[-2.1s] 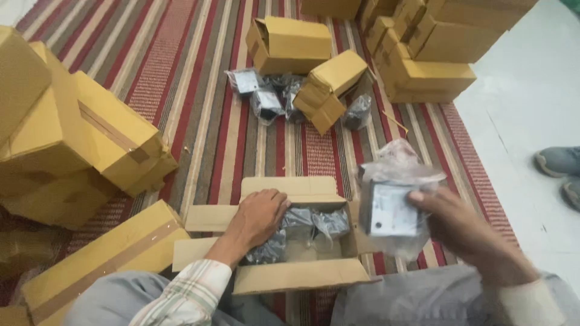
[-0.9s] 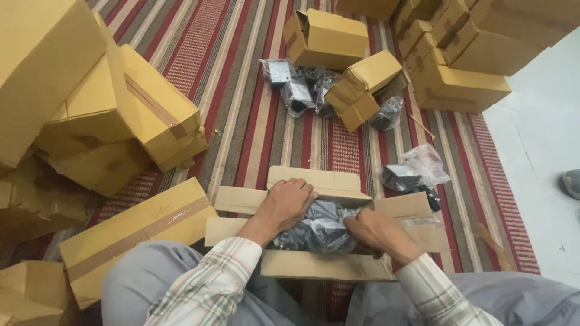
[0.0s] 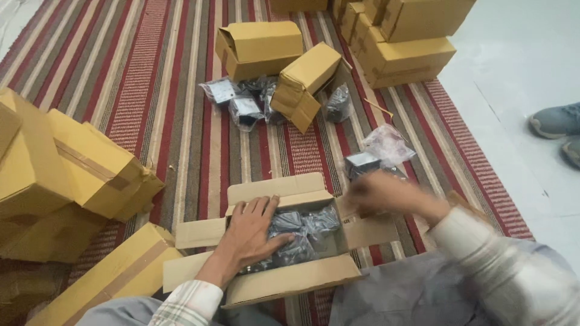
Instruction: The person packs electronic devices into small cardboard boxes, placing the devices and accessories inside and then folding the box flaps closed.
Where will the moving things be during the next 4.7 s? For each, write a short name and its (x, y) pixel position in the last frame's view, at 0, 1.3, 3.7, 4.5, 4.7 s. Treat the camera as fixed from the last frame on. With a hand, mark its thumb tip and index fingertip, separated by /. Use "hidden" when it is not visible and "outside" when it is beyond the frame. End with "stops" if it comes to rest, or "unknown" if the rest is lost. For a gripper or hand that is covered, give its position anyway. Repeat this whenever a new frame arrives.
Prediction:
plastic-wrapped electronic device: (362, 165) (356, 152) hidden (357, 171) (357, 171)
plastic-wrapped electronic device: (219, 91) (219, 91) (205, 105) (323, 253) (321, 254)
left hand: (293, 235)/(277, 198) (293, 231)/(277, 201) (300, 211)/(293, 212) (279, 205)/(271, 205) (287, 212)/(273, 201)
right hand: (347, 199)/(352, 200) (363, 176)/(362, 124) (217, 113)/(211, 97) (315, 224)/(331, 221) (303, 232)/(328, 230)

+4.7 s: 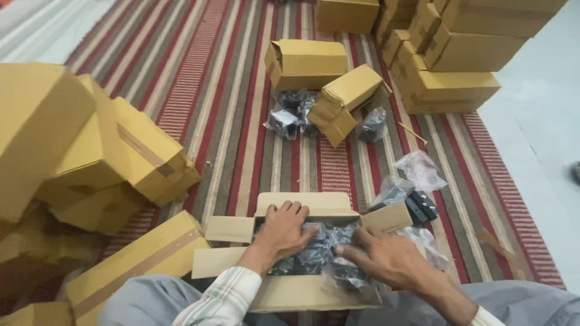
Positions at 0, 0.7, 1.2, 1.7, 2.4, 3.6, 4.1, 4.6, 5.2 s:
plastic-wrapped electronic device: (352, 273) (344, 257) (338, 257) (358, 259) (339, 254) (340, 256) (348, 258) (348, 258) hidden
left hand: (322, 226)/(306, 213) (339, 226)/(317, 215) (335, 236)/(322, 204) (333, 231)/(325, 202) (337, 237)/(336, 204) (328, 242)/(327, 216) (343, 246)/(334, 211) (229, 235)/(207, 225) (249, 240)/(224, 225)
right hand: (338, 249)/(361, 251) (350, 265)/(348, 242) (355, 245)/(349, 243) (341, 256)/(348, 255) (353, 253)/(343, 241) (356, 261)/(344, 236) (349, 246)/(359, 229) (380, 217)/(396, 208) (341, 247)/(337, 220)

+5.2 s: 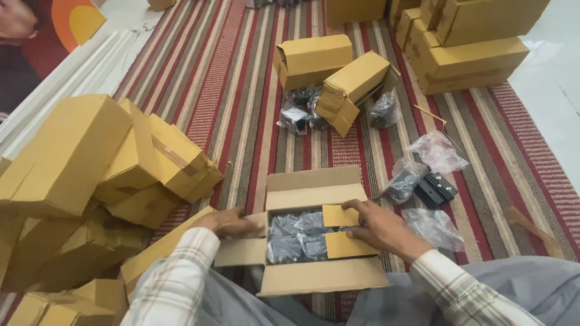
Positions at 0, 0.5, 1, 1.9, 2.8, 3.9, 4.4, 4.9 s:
left hand: (261, 228)/(243, 217) (244, 220)/(239, 215) (294, 251)/(297, 225) (287, 235)/(285, 236) (289, 236)/(287, 235) (256, 221)/(251, 217) (306, 236)/(298, 207) (305, 231)/(298, 204)
right hand: (349, 232)/(344, 207) (351, 231)/(345, 208) (347, 222)/(343, 208) (346, 245)/(344, 226) (345, 233)/(349, 231) (346, 208)/(359, 186) (352, 224)/(346, 201) (350, 224)/(345, 200)

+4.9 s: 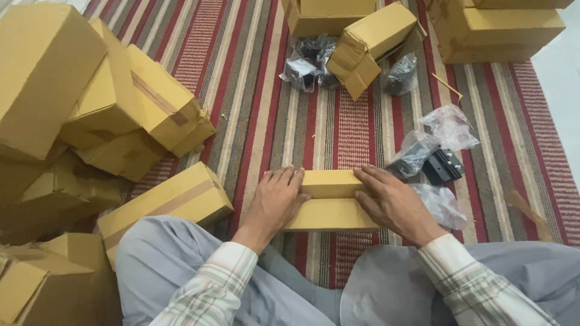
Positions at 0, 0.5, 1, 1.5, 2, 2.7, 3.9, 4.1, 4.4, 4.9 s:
small yellow cardboard box: (326, 199) (326, 201) (325, 201) (324, 202) (321, 191) (317, 188) (317, 187) (313, 185) (295, 178) (240, 153)
left hand: (307, 199)/(303, 171) (310, 197)/(307, 173) (329, 186)/(310, 181) (327, 159)/(310, 184) (334, 163)/(312, 186) (333, 157)/(317, 176) (332, 155)/(316, 176) (335, 156)/(318, 178) (331, 139)/(323, 151) (298, 122)/(289, 132)
right hand: (358, 196)/(355, 171) (356, 198)/(354, 177) (338, 197)/(348, 167) (330, 190)/(345, 173) (336, 197)/(356, 181) (337, 190)/(353, 180) (345, 192)/(343, 164) (349, 184)/(333, 180) (346, 188)/(331, 175) (276, 211)/(282, 198)

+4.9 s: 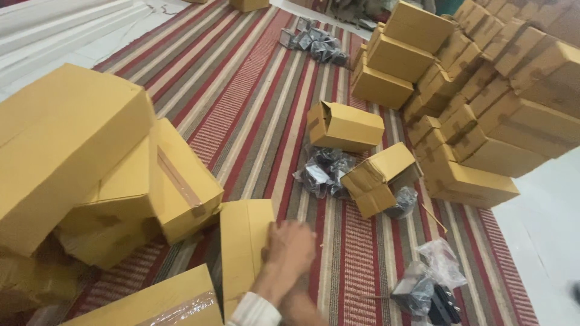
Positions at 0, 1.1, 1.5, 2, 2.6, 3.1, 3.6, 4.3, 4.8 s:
worn yellow cardboard box with loose flaps: (381, 177) (380, 180) (376, 178) (372, 276) (367, 316) outside outside (355, 316) (356, 315)
left hand: (316, 237)/(302, 243) (299, 258)/(296, 252) (303, 262)/(299, 254) (346, 231)/(352, 234) (333, 297)/(328, 245) (335, 261)/(327, 243) (329, 252)/(324, 254) (325, 269)/(319, 287) (322, 276)/(321, 283)
right hand: outside/(279, 318) (381, 179)/(376, 184) (380, 165)/(374, 181) (368, 314)/(381, 292) outside outside/(383, 302) outside/(374, 319) (365, 251)/(371, 245) (303, 190)/(316, 171)

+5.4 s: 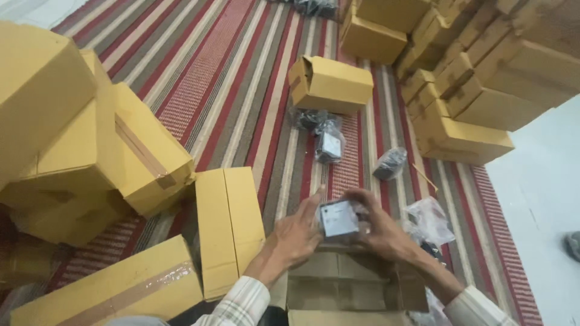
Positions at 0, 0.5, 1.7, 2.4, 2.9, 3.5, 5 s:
plastic-wrapped electronic device: (339, 220) (335, 222) (301, 271) (310, 265) stops
plastic-wrapped electronic device: (329, 146) (329, 146) (329, 146) (320, 141) (323, 180) (353, 210) (342, 268)
left hand: (319, 237)/(322, 190) (343, 244)/(323, 212) (317, 224)/(323, 230) (318, 218)/(315, 233) (310, 194)/(302, 176) (315, 205)/(317, 198) (321, 232)/(320, 235)
right hand: (345, 244)/(348, 196) (351, 225)/(353, 202) (293, 275)/(294, 264) (309, 152)/(335, 138) (338, 183)/(330, 174) (348, 219)/(372, 201) (396, 182)/(392, 162)

